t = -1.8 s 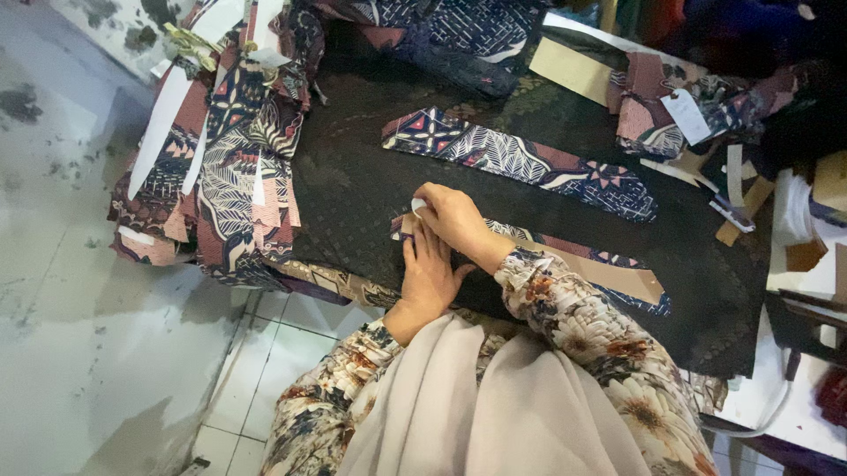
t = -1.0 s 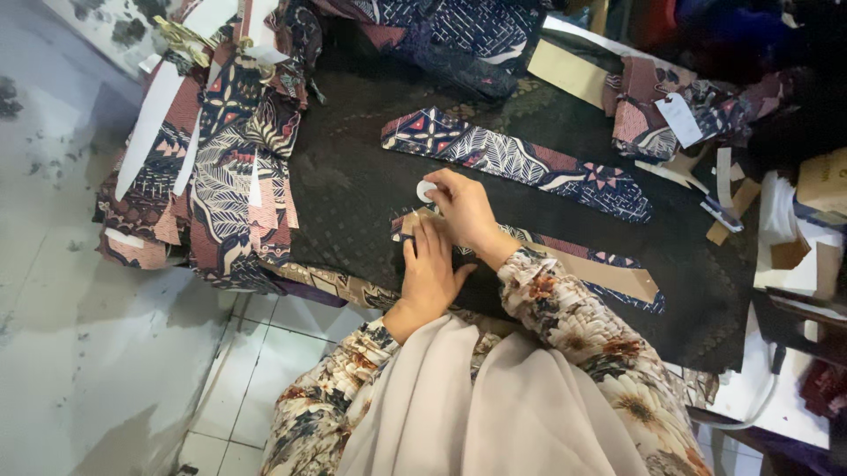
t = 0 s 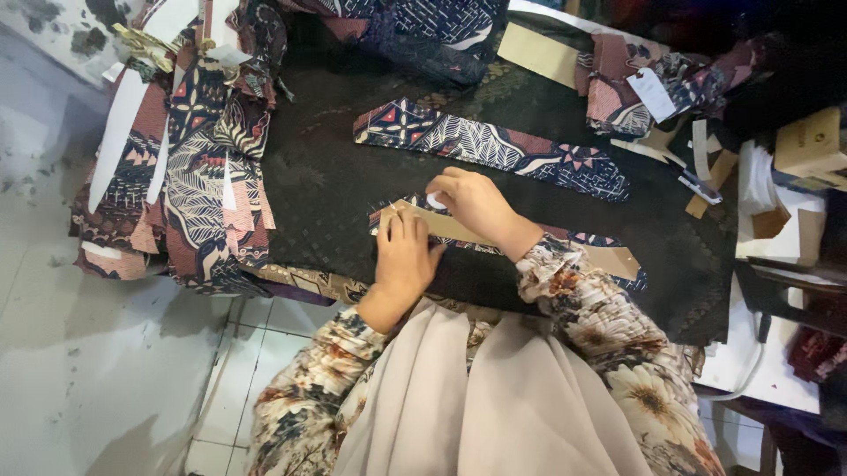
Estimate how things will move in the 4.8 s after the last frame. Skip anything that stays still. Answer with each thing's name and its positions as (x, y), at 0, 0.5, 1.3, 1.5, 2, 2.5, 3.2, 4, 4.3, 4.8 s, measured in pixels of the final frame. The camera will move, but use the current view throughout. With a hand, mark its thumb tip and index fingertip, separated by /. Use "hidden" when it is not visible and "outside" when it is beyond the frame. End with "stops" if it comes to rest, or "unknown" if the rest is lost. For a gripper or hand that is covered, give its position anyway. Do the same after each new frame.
round white tailor's chalk: (435, 201) (418, 200) (410, 220) (412, 216) (417, 205) (422, 194) (473, 231) (523, 267) (523, 266) (537, 271)
long brown cardboard collar template: (487, 238) (518, 236) (512, 237) (508, 236) (505, 235) (469, 230) (519, 233) (510, 243) (522, 243) (531, 249)
left hand: (443, 248)/(419, 219) (420, 241)/(411, 214) (383, 217)/(409, 209) (385, 215)/(405, 205) (384, 216)/(397, 208) (408, 228)/(400, 215) (447, 255)/(411, 225) (432, 243)/(408, 222) (592, 335)/(575, 323) outside
right hand: (438, 197)/(431, 192) (425, 201)/(417, 194) (414, 217)/(417, 211) (409, 226)/(405, 213) (386, 226)/(381, 217) (430, 195)/(425, 189) (378, 224)/(375, 218) (528, 272)/(528, 253) (531, 278)/(531, 254) (547, 275)/(544, 258)

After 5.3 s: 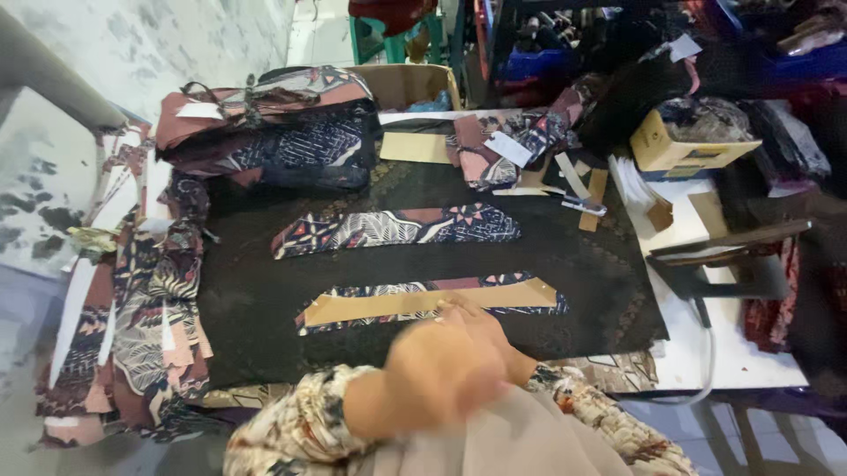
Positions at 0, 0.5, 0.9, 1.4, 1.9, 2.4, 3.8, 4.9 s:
round white tailor's chalk: (461, 310) (482, 307) (529, 304) (528, 300) (507, 271) (497, 269) (548, 280) (540, 293)
long brown cardboard collar template: (430, 300) (417, 296) (416, 296) (412, 295) (399, 297) (402, 296) stops
left hand: (489, 372)/(480, 357) (434, 321)/(440, 295) (438, 318)/(445, 293) (475, 306)/(498, 280) (483, 304)/(505, 283) (485, 305)/(492, 282) (514, 307)/(533, 282) (508, 289)/(530, 279)
right hand: (451, 316)/(441, 305) (496, 308)/(494, 294) (540, 301)/(541, 292) (538, 299)/(538, 285) (520, 274)/(517, 263) (513, 278)/(510, 269) (552, 274)/(558, 266) (550, 289)/(550, 284)

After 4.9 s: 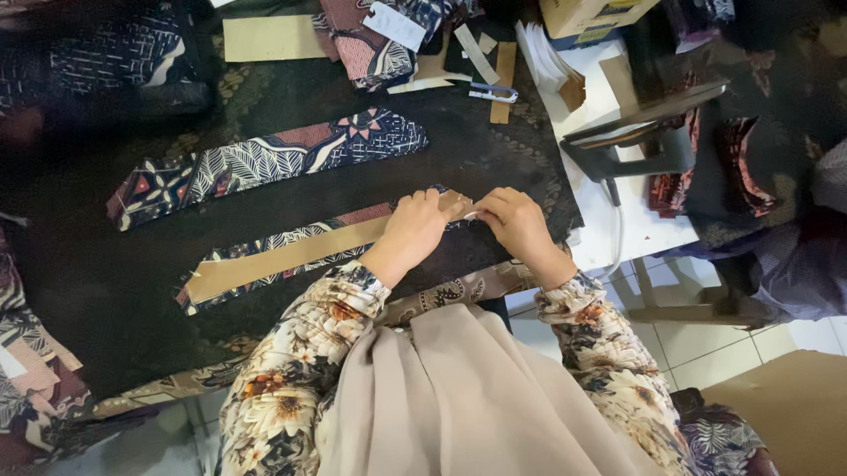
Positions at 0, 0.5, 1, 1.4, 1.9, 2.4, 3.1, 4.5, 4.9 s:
round white tailor's chalk: (471, 216) (452, 219) (486, 160) stops
long brown cardboard collar template: (328, 245) (325, 245) (331, 245) (343, 278) (343, 278) (343, 278) (326, 286) (294, 242) (318, 264)
navy and mauve batik collar strip: (326, 227) (326, 227) (326, 227) (340, 250) (287, 166) stops
left hand: (437, 221)/(459, 204) (437, 215)/(457, 201) (289, 248)/(260, 216) (220, 289)/(196, 278) (126, 201)/(119, 200) (129, 192)/(125, 194) outside (267, 305)/(205, 267) (334, 305)/(297, 263)
right hand: (480, 215)/(480, 209) (463, 217)/(462, 210) (451, 218)/(444, 193) (457, 218)/(461, 200) (417, 143)/(424, 117) (401, 128)/(403, 115) (352, 342)/(321, 307) (324, 264)/(303, 241) (329, 292)/(310, 279)

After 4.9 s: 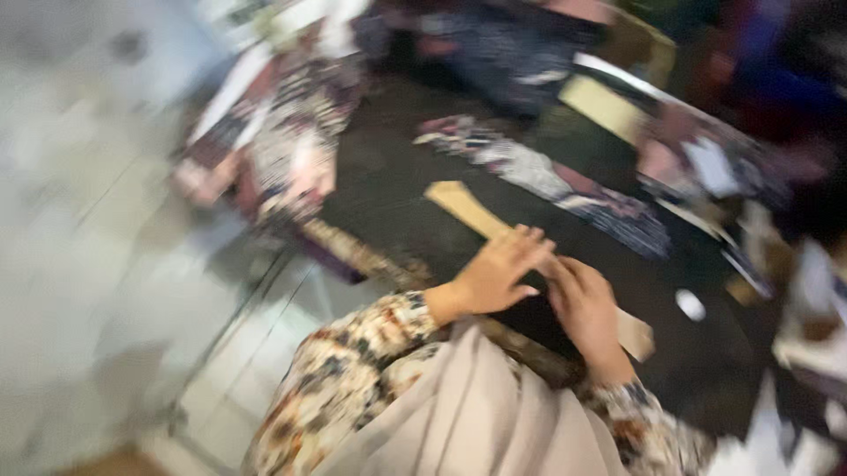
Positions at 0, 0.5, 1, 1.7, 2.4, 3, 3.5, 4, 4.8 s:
long brown cardboard collar template: (532, 257) (528, 248) (553, 234) (559, 232) (571, 231) (595, 233) (585, 231) (588, 193) (569, 202)
navy and mauve batik collar strip: hidden (280, 151) (280, 151) (279, 161) (392, 109) (572, 315) (560, 273) (560, 273) (548, 262)
left hand: (533, 291)/(547, 243) (521, 282)/(522, 232) (261, 215)/(230, 214) (255, 245)/(248, 245) (438, 160)/(446, 159) (494, 239)/(501, 232) (485, 188)/(489, 158) (478, 140)/(471, 126) (523, 249)/(529, 207)
right hand: (551, 281)/(553, 261) (549, 276)/(549, 258) (564, 251)/(564, 237) (568, 253)/(566, 236) (531, 264)/(551, 228) (673, 389)/(668, 374) (681, 291)/(702, 285) (716, 251)/(739, 242) (688, 324)/(704, 314)

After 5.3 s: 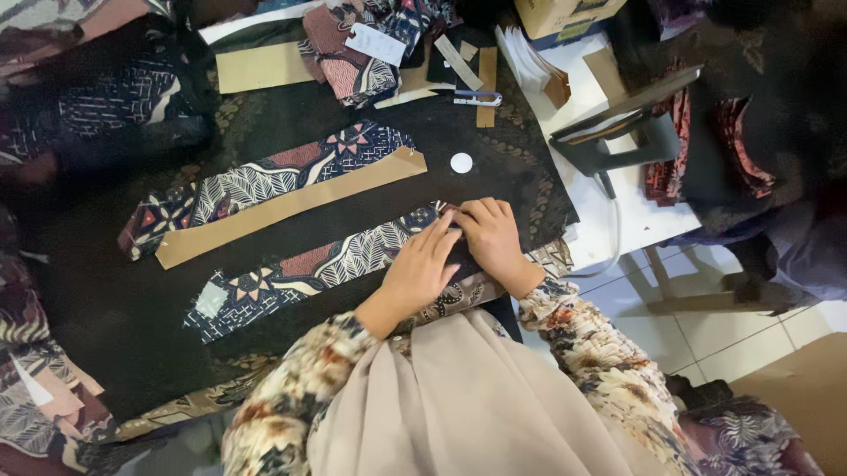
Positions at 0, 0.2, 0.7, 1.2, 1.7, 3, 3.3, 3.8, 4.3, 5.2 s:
navy and mauve batik collar strip: (328, 264) (322, 265) (328, 267) (330, 264) (332, 267) (344, 271) (355, 268) (345, 268) (355, 271) (348, 278)
dark gray electric iron: (618, 132) (618, 132) (618, 132) (618, 132) (558, 217) (496, 215) (496, 215) (496, 215) (496, 215) (337, 263)
left hand: (455, 268)/(452, 227) (459, 258)/(454, 213) (459, 257)/(455, 217) (460, 256)/(459, 219) (462, 256)/(462, 220) (207, 315)/(194, 319) (207, 325)/(203, 320) (259, 343)/(214, 325) (255, 339)/(212, 320) (252, 335)/(209, 318)
right hand: (463, 229)/(454, 214) (469, 234)/(458, 217) (500, 227)/(493, 206) (573, 177)/(638, 163) (520, 215)/(555, 205) (370, 304)/(341, 255) (292, 353)/(255, 311) (249, 326)/(213, 305) (246, 327)/(209, 294) (265, 304)/(283, 266)

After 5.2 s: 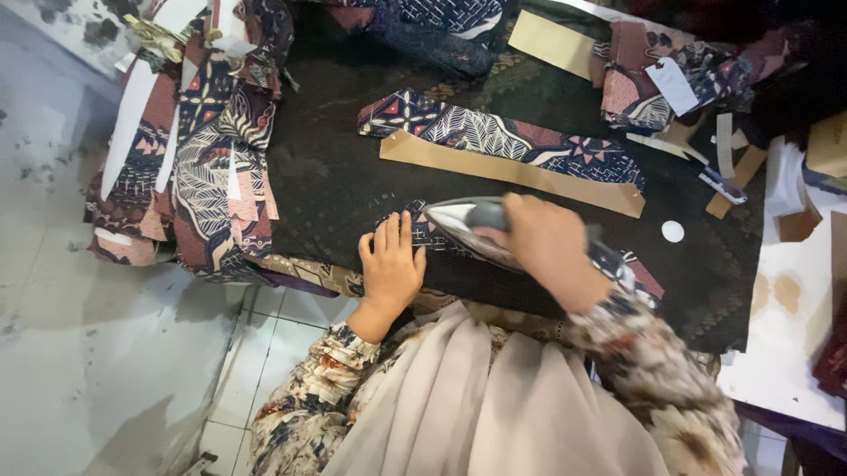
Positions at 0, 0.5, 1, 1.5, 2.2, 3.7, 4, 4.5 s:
navy and mauve batik collar strip: (510, 254) (538, 244) stops
dark gray electric iron: (513, 235) (435, 235) (619, 268) (807, 286) (785, 291) stops
bundle of batik pieces with white tag: (667, 79) (667, 79) (667, 79) (667, 79) (718, 61) (746, 79) (697, 108) (669, 115)
left hand: (423, 250)/(405, 214) (371, 234)/(369, 221) outside outside (752, 40)/(753, 32) (752, 27)/(755, 8) (737, 46)/(716, 44) (675, 44)/(665, 33)
right hand: (478, 236)/(513, 215) (396, 245)/(423, 222) (635, 271)/(649, 248) outside outside/(844, 303) outside/(846, 299) (846, 303)/(844, 299) (843, 306)/(839, 304)

